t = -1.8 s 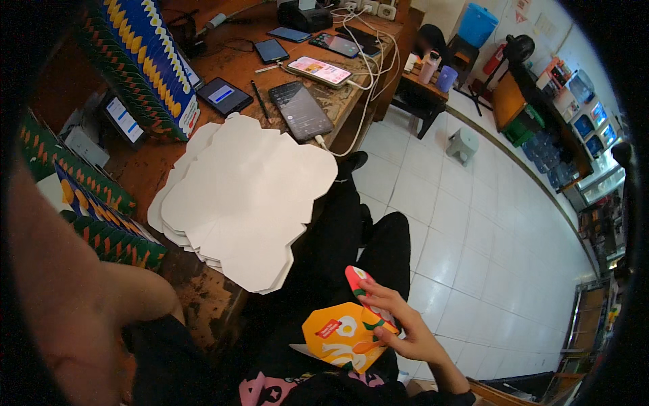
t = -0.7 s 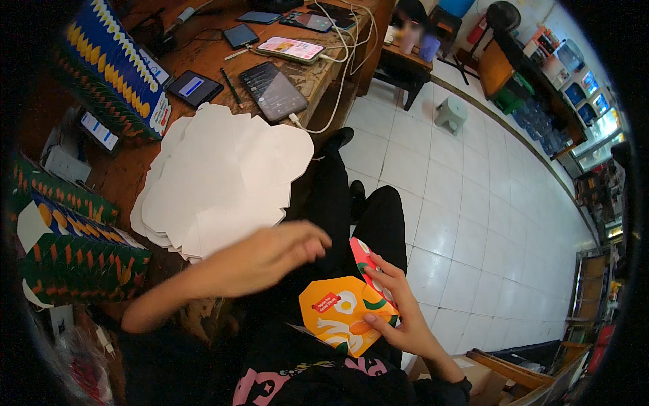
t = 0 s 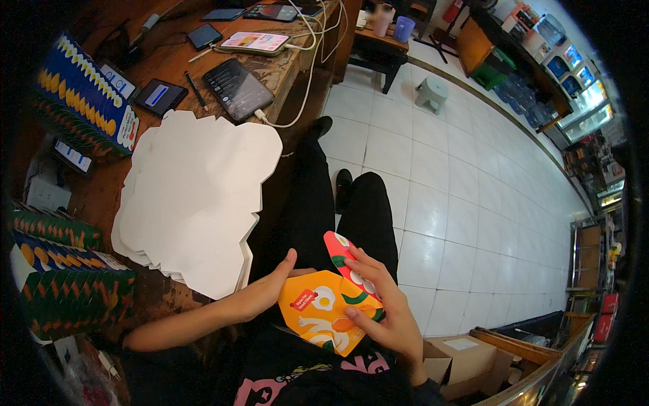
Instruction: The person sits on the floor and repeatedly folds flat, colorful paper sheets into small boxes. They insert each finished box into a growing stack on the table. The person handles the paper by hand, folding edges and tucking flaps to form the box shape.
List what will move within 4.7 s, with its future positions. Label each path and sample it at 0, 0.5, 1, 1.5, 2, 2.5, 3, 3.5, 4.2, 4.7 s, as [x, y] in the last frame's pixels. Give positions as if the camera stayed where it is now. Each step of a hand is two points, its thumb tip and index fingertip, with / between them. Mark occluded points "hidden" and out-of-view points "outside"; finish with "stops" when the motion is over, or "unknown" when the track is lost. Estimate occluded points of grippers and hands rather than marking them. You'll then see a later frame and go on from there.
colorful folding paper box: [331, 302] [331, 301] [328, 297] [328, 300] [338, 292] [341, 274] [340, 280] [331, 287] [333, 301] [328, 319]
left hand: [292, 246]/[314, 277] [305, 269]/[314, 294] [298, 262]/[302, 284] [297, 260]/[305, 287] [300, 306]/[318, 280] [323, 304]/[330, 271] [323, 307]/[334, 287] [322, 297]/[322, 281] [317, 312]/[317, 311] [313, 280]/[333, 290]
right hand: [348, 312]/[350, 266] [344, 310]/[348, 262] [338, 307]/[343, 262] [337, 313]/[341, 265] [346, 367]/[317, 358] [337, 357]/[331, 344] [346, 308]/[344, 263] [355, 294]/[347, 278] [365, 309]/[360, 287] [370, 350]/[367, 347]

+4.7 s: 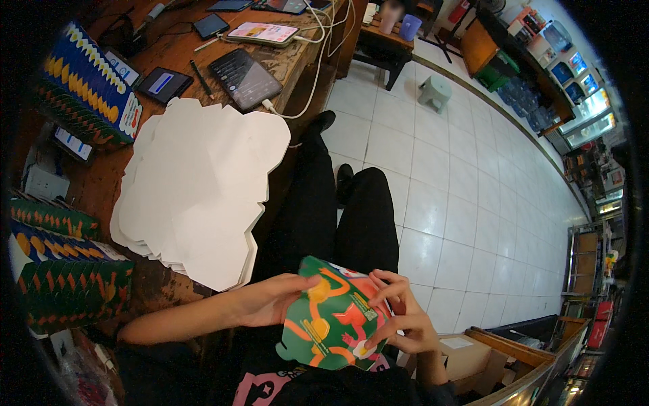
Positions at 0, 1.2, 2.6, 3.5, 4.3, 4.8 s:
colorful folding paper box: [333, 315] [323, 282] [335, 320] [334, 331] [349, 269] hidden
left hand: [319, 274]/[337, 285] [329, 293]/[338, 284] [332, 304]/[337, 310] [336, 317]/[340, 320] [289, 272]/[287, 213] unknown
right hand: [374, 346]/[371, 344] [357, 329]/[367, 320] [370, 304]/[363, 283] [372, 326]/[362, 312] [398, 283]/[390, 202] unknown

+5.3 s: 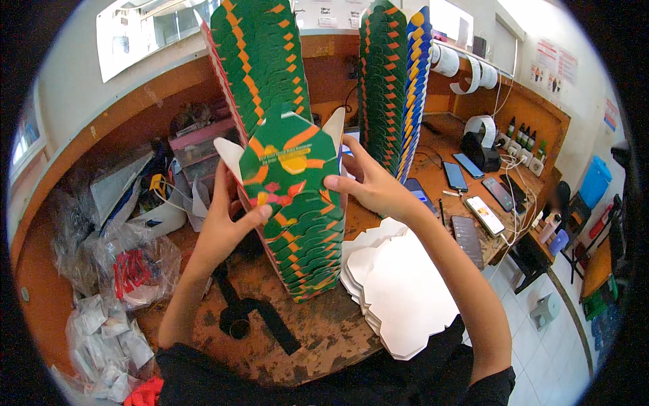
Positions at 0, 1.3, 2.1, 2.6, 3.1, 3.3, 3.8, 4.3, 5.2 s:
colorful folding paper box: [289, 173] [296, 195] [254, 179] stops
colorful folding paper box: [411, 289] [411, 289] [411, 286] [507, 304] [479, 350] [465, 361] [470, 374] [459, 352] [448, 369]
left hand: [267, 208]/[230, 153] [262, 225]/[240, 185] [361, 341]/[381, 326] [447, 325]/[470, 304] [475, 351]/[484, 332] [462, 359]/[474, 341] [460, 337]/[457, 353] [455, 370]/[459, 356] [450, 378]/[448, 381]
right hand: [322, 178]/[330, 139] [335, 188]/[327, 170] [412, 358]/[409, 337] [566, 283]/[583, 262] [475, 353]/[512, 312] [465, 369]/[491, 333] [471, 397]/[474, 387] [447, 396]/[459, 390] outside/[463, 399]

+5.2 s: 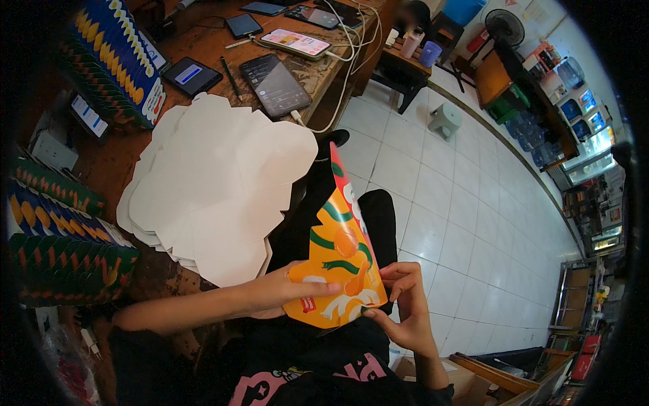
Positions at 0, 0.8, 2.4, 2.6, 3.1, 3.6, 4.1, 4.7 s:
colorful folding paper box: [340, 259] [343, 287] [345, 319] [351, 309] [360, 269] [349, 277] [349, 283] [336, 305]
left hand: [339, 287]/[349, 277] [339, 312]/[347, 292] [347, 325]/[353, 318] [333, 279]/[362, 302] [345, 306]/[355, 279] [341, 315]/[357, 295] [334, 286]/[348, 276] [343, 295]/[351, 288]
right hand: [364, 311]/[386, 292] [361, 301]/[358, 260] [376, 323]/[379, 283] [377, 323]/[377, 280] [370, 376]/[367, 366] [366, 313]/[363, 277] [378, 299]/[374, 288] [378, 345]/[372, 342]

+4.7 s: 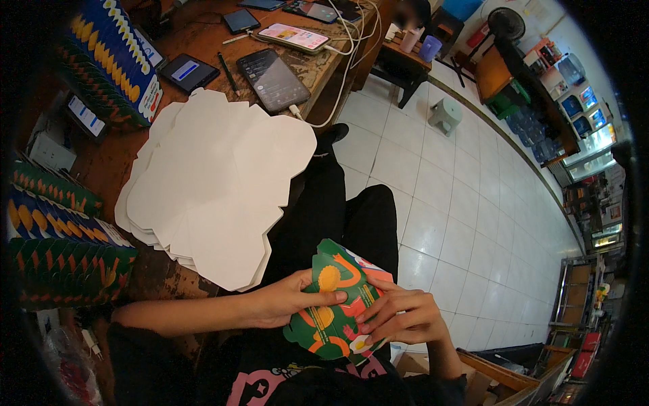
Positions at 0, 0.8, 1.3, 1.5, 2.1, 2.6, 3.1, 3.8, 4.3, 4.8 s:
colorful folding paper box: [337, 302] [343, 261] [337, 277] [345, 286] [346, 314] [342, 327] [342, 335] [342, 341] [343, 337] [300, 195]
left hand: [343, 293]/[351, 286] [346, 292]/[347, 277] [347, 291]/[350, 284] [349, 306]/[351, 297] [343, 304]/[347, 312] [339, 298]/[346, 314] [340, 323]/[345, 323] [345, 336]/[351, 336] [346, 353]/[357, 344] [248, 342]/[172, 164]
right hand: [379, 343]/[373, 341] [362, 314]/[377, 314] [362, 321]/[382, 302] [366, 323]/[379, 286] [370, 310]/[373, 291] [380, 325]/[371, 303] [376, 337]/[357, 326] [382, 352]/[374, 328] [369, 356]/[357, 292] [378, 312]/[368, 161]

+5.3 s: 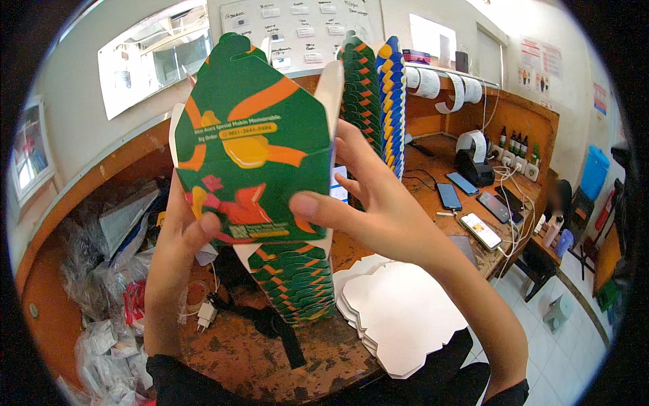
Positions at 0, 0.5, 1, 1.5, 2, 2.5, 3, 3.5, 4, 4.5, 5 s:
colorful folding paper box: [256, 152] [261, 196] [281, 203] [272, 212] [292, 212] [279, 215] stops
colorful folding paper box: [406, 315] [406, 315] [406, 315] [406, 315] [406, 315] [415, 306] [438, 306] [498, 328] [530, 353] outside [464, 380]
left hand: [222, 205]/[221, 146] [250, 225]/[232, 188] [260, 243]/[233, 193] [252, 235]/[240, 196] [256, 246]/[243, 207] [279, 320]/[236, 274] [381, 342]/[401, 328] [423, 331]/[446, 323] [503, 356]/[508, 341] [479, 389]/[479, 373] [481, 353]/[479, 372]
right hand: [295, 206]/[312, 122] [292, 224]/[303, 170] [326, 239]/[323, 188] [322, 209]/[311, 177] [317, 217]/[315, 188] [388, 379]/[398, 345] [404, 362]/[406, 354] [503, 347]/[522, 333] [508, 365]/[536, 331] [475, 401]/[483, 392] outside/[480, 403]

